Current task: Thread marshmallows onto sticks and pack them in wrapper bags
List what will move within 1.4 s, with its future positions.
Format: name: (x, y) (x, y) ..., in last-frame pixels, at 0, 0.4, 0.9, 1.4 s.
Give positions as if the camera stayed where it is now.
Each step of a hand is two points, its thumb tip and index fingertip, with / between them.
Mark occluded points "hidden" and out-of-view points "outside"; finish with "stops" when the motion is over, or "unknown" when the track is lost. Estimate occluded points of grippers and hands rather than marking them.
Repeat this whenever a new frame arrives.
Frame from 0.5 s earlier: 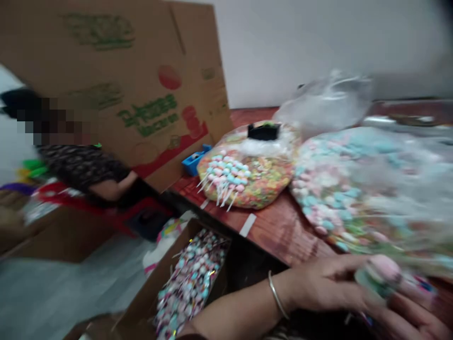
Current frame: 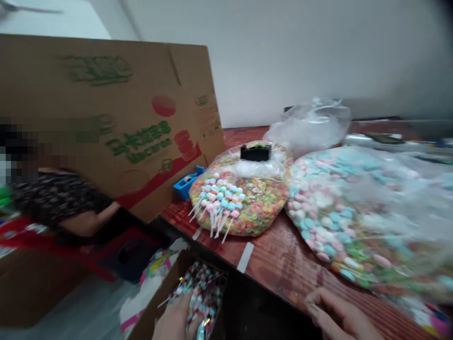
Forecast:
clear printed wrapper bag: hidden (421, 287) (424, 285) outside

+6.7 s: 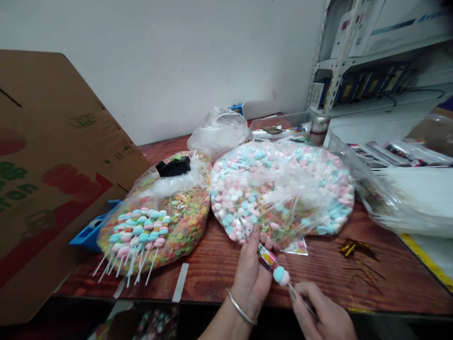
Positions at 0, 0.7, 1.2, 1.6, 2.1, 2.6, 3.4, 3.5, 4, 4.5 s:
clear printed wrapper bag: (258, 246) (267, 250) (257, 244) (268, 243) (275, 237) (279, 230) (267, 234) (265, 233) (277, 241) (274, 239)
pastel marshmallow skewer: hidden (273, 257) (264, 252) (271, 247) (277, 239) (280, 232) (268, 235) (267, 235) (277, 241) (276, 242)
left hand: (260, 227)/(260, 230) (279, 246)/(287, 248) (260, 235)/(260, 234) (284, 250)/(289, 249) (286, 254)/(294, 250) (289, 255)/(294, 259) (287, 258)/(292, 251) (285, 256)/(290, 250) (293, 264)/(291, 261) (297, 267)/(295, 259)

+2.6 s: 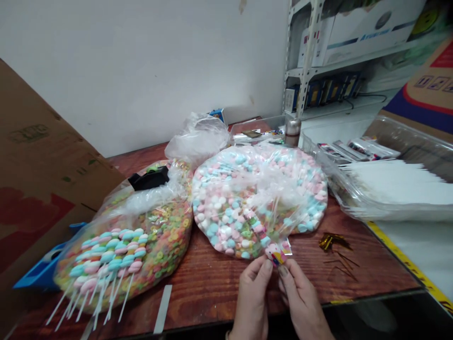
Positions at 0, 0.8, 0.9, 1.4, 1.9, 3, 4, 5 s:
clear printed wrapper bag: (263, 236) (252, 242) (250, 242) (262, 247) (260, 246) (267, 247) (261, 249) (256, 250)
pastel marshmallow skewer: (264, 238) (252, 243) (252, 243) (262, 247) (262, 249) (268, 248) (266, 255) (258, 253)
left hand: (274, 262)/(279, 264) (272, 266)/(276, 257) (270, 264)/(274, 256) (279, 270)/(278, 267) (283, 273)/(281, 264) (288, 275)/(289, 287) (279, 272)/(286, 263) (278, 271)/(280, 269)
right hand: (280, 271)/(272, 277) (277, 281)/(271, 294) (279, 281)/(273, 291) (283, 270)/(273, 267) (280, 273)/(269, 271) (282, 267)/(281, 272) (281, 270)/(280, 285) unknown

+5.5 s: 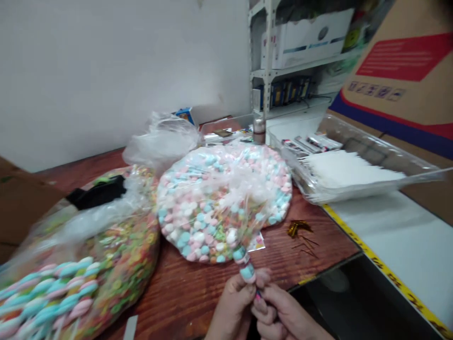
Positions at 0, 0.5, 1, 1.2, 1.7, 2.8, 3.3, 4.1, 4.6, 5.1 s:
clear printed wrapper bag: (245, 266) (243, 253) (273, 247) (271, 241) (259, 229) (264, 262) hidden hidden hidden hidden
pastel marshmallow skewer: (245, 266) (243, 253) (274, 247) (271, 241) (259, 230) (264, 262) hidden hidden hidden hidden
gold twist tie: hidden (304, 250) (258, 249) (260, 254) (258, 250) (277, 275) hidden hidden hidden hidden
clear printed wrapper bag: hidden hidden hidden hidden hidden hidden hidden (257, 263) (257, 265) (236, 268)
left hand: (258, 283)/(264, 280) (249, 264)/(251, 259) (254, 263)/(263, 258) (255, 263)/(261, 252) (257, 250)/(260, 250) (262, 305)/(279, 294) unknown
right hand: (253, 284)/(262, 308) (310, 250)/(308, 255) (274, 255)/(275, 261) (260, 264)/(261, 268) (261, 250)/(261, 254) (274, 283)/(281, 293) (236, 307)/(235, 311) (282, 278)/(271, 270) (265, 271)/(266, 281) (268, 299)/(264, 268)

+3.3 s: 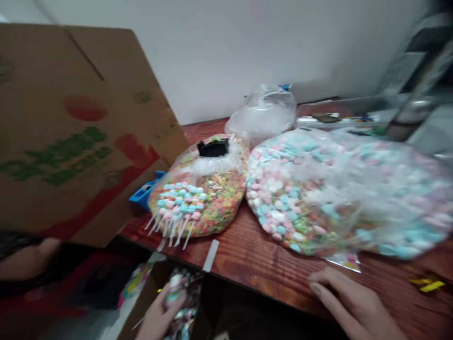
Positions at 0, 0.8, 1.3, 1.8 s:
clear printed wrapper bag: hidden (351, 271) (357, 274) (323, 258)
right hand: (317, 291)/(311, 292) (393, 312)/(376, 292) (372, 288)/(362, 297) (388, 321)/(386, 286)

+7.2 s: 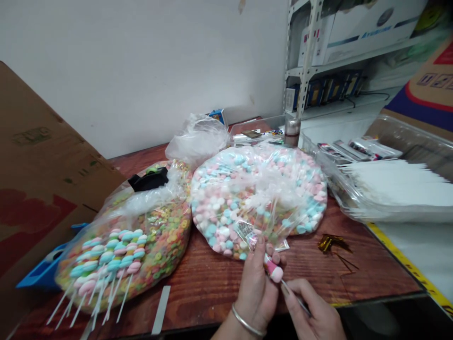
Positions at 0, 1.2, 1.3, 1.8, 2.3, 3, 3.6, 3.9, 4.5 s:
clear printed wrapper bag: (258, 247) (268, 255) (263, 260) (261, 243) (265, 241) (277, 249) (294, 246) (294, 248) (292, 241)
pastel marshmallow skewer: (271, 268) (270, 258) (266, 263) (262, 246) (266, 244) (277, 249) (294, 246) (294, 248) (292, 241)
gold twist tie: hidden hidden hidden hidden hidden hidden (332, 259) (300, 254) (280, 256)
left hand: (265, 238)/(267, 240) (256, 235)/(262, 232) (257, 232)/(257, 228) (272, 246)/(279, 245) unknown
right hand: (287, 292)/(283, 301) (291, 286)/(285, 303) (288, 291)/(285, 309) (282, 277)/(272, 271) (285, 264)/(282, 273) (287, 275)/(281, 287) (341, 278)/(338, 288) (307, 273)/(304, 279) (282, 262)/(283, 269)

